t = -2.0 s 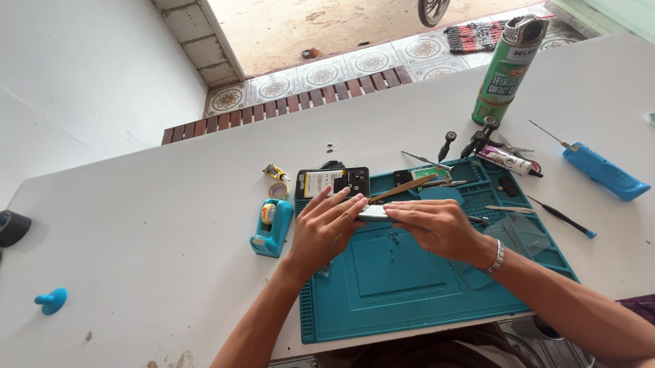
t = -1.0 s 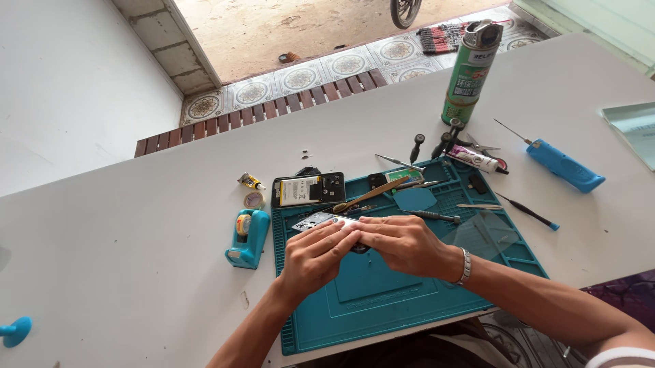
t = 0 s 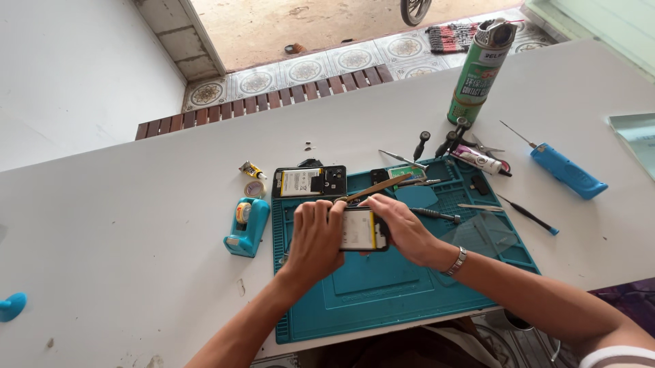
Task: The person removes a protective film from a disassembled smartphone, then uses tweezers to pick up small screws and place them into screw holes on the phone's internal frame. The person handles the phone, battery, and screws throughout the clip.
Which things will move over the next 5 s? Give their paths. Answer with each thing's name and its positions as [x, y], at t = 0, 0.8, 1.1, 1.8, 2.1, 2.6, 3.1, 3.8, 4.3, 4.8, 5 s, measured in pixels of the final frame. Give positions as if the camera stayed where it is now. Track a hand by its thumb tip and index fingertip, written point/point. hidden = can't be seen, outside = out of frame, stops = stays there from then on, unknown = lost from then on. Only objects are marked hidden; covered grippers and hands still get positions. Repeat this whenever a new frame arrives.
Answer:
opened black smartphone with exposed battery: [350, 229] [361, 221] [368, 216] [372, 202] [367, 223] [361, 285] [362, 289] [359, 291] [365, 286] stops
dark gray precision screwdriver: [434, 214] [434, 214] [434, 214] [434, 214] [434, 214] [434, 214] [434, 214] [434, 214] [426, 211] [420, 209] [409, 202]
left hand: [335, 241]/[340, 202] [329, 201]/[342, 209] [334, 196]/[348, 208] [323, 181]/[358, 180] [297, 172]/[335, 180] [330, 187]/[330, 200] [330, 188]/[329, 201] [323, 191]/[323, 203] [329, 191]/[327, 201] stops
right hand: [376, 203]/[362, 213] [380, 194]/[379, 205] [386, 187]/[387, 199] [410, 164]/[396, 177] [397, 184]/[388, 198] [375, 254]/[381, 260] [400, 310]/[383, 263] [397, 316]/[372, 263] [396, 253]/[409, 228] [410, 217]/[410, 208] [411, 208]/[405, 202]

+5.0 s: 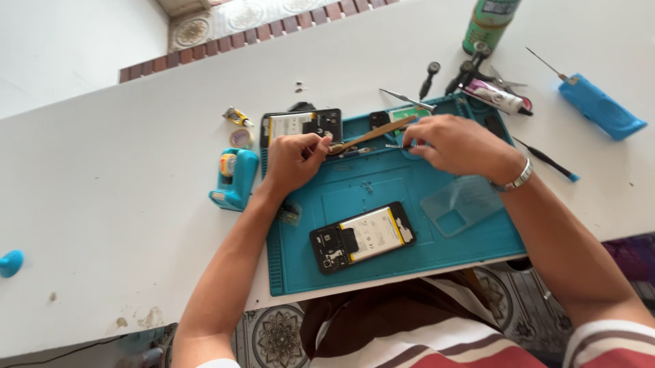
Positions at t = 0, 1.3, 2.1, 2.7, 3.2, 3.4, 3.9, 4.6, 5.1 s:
curved metal tweezers: hidden hidden hidden hidden [311, 153] [311, 153] [314, 152] [308, 137] [385, 155]
dark gray precision screwdriver: [411, 147] [436, 152] stops
left hand: [329, 139]/[324, 150] [331, 145]/[331, 142] [335, 150]/[332, 144] [338, 145]/[337, 142] [293, 115]/[302, 123] [251, 99]/[260, 120] [304, 154]/[298, 153] [287, 144]/[281, 145] [362, 170]/[356, 163]
right hand: [415, 153]/[410, 147] [406, 149]/[409, 127] [456, 111]/[452, 109] [411, 140]/[404, 133] [392, 166]/[389, 155] [394, 161]/[391, 151] [393, 153]/[393, 147] [379, 240]/[392, 215] [377, 160]/[369, 153]

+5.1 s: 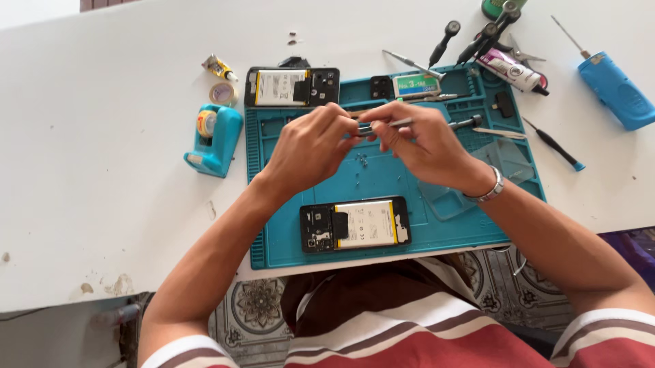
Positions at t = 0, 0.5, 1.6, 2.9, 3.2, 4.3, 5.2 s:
curved metal tweezers: [385, 126] [383, 150] [384, 143] [375, 151] [371, 146] [364, 151] [360, 169]
left hand: [357, 140]/[351, 132] [349, 132]/[345, 130] [344, 187]/[341, 157] [330, 153]/[340, 154] [328, 149]/[343, 148] [336, 141]/[350, 137] [338, 141]/[352, 136]
right hand: [374, 131]/[366, 122] [378, 169]/[383, 161] [376, 152]/[372, 141] [376, 158]/[367, 147] [380, 155]/[380, 147] [368, 153]/[357, 148] [363, 173]/[361, 169]

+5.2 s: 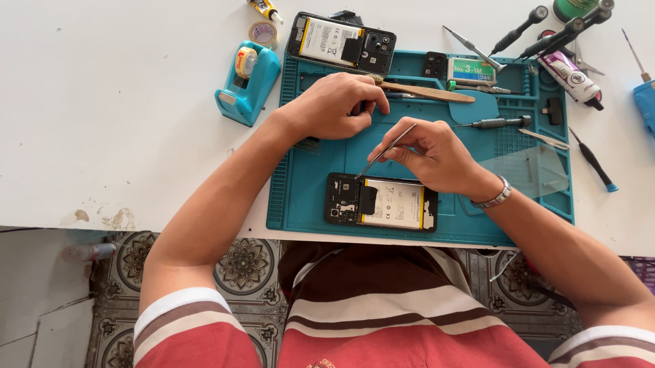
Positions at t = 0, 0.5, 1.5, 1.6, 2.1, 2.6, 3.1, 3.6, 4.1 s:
curved metal tweezers: [388, 149] [389, 151] [389, 151] [389, 151] [390, 152] [390, 172] [413, 132] [420, 127] [415, 145]
right hand: [386, 155]/[385, 150] [388, 157]/[387, 153] [388, 156]/[386, 153] [390, 157]/[386, 153] [389, 157]/[385, 151] [391, 177]/[382, 171] [406, 139]/[401, 131] [418, 133]/[415, 128] [416, 152]/[405, 148]

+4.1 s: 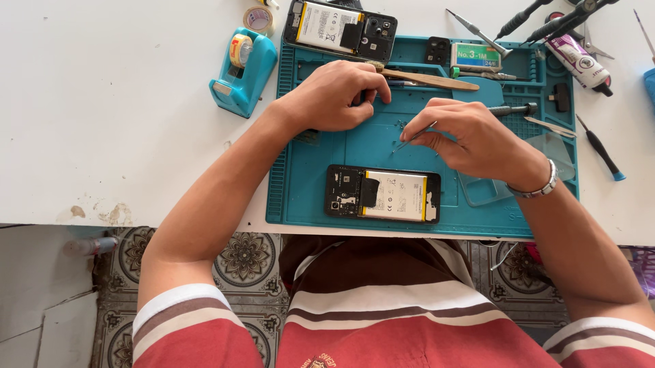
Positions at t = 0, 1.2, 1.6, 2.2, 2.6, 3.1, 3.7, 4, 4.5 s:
curved metal tweezers: [417, 135] [388, 130] [384, 133] [385, 132] [384, 136] [384, 138] [431, 115] [460, 123] [431, 121]
right hand: [417, 142]/[406, 138] [386, 130]/[383, 131] [381, 132]/[381, 135] [381, 136]/[379, 136] [381, 141]/[381, 140] [381, 141]/[381, 140] [428, 122]/[427, 116] [462, 129]/[451, 125] [432, 127]/[424, 120]

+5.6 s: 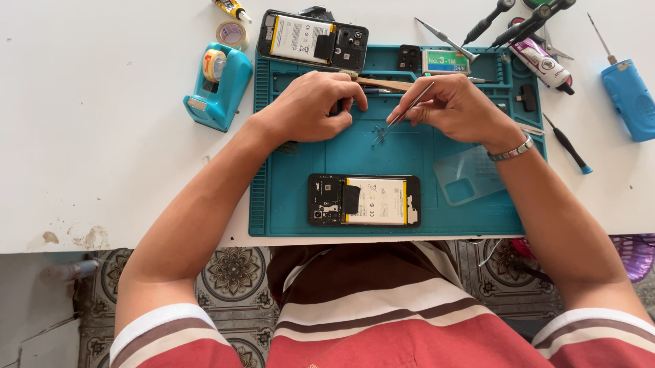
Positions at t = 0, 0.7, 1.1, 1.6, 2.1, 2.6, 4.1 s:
curved metal tweezers: [407, 108] [409, 109] [411, 111] [399, 132] [401, 134] [398, 141] [406, 128]
right hand: [411, 112]/[401, 115] [409, 114]/[402, 116] [411, 116]/[402, 116] [396, 134]/[396, 127] [398, 140]/[398, 133] [397, 146]/[398, 142] [411, 135]/[406, 128]

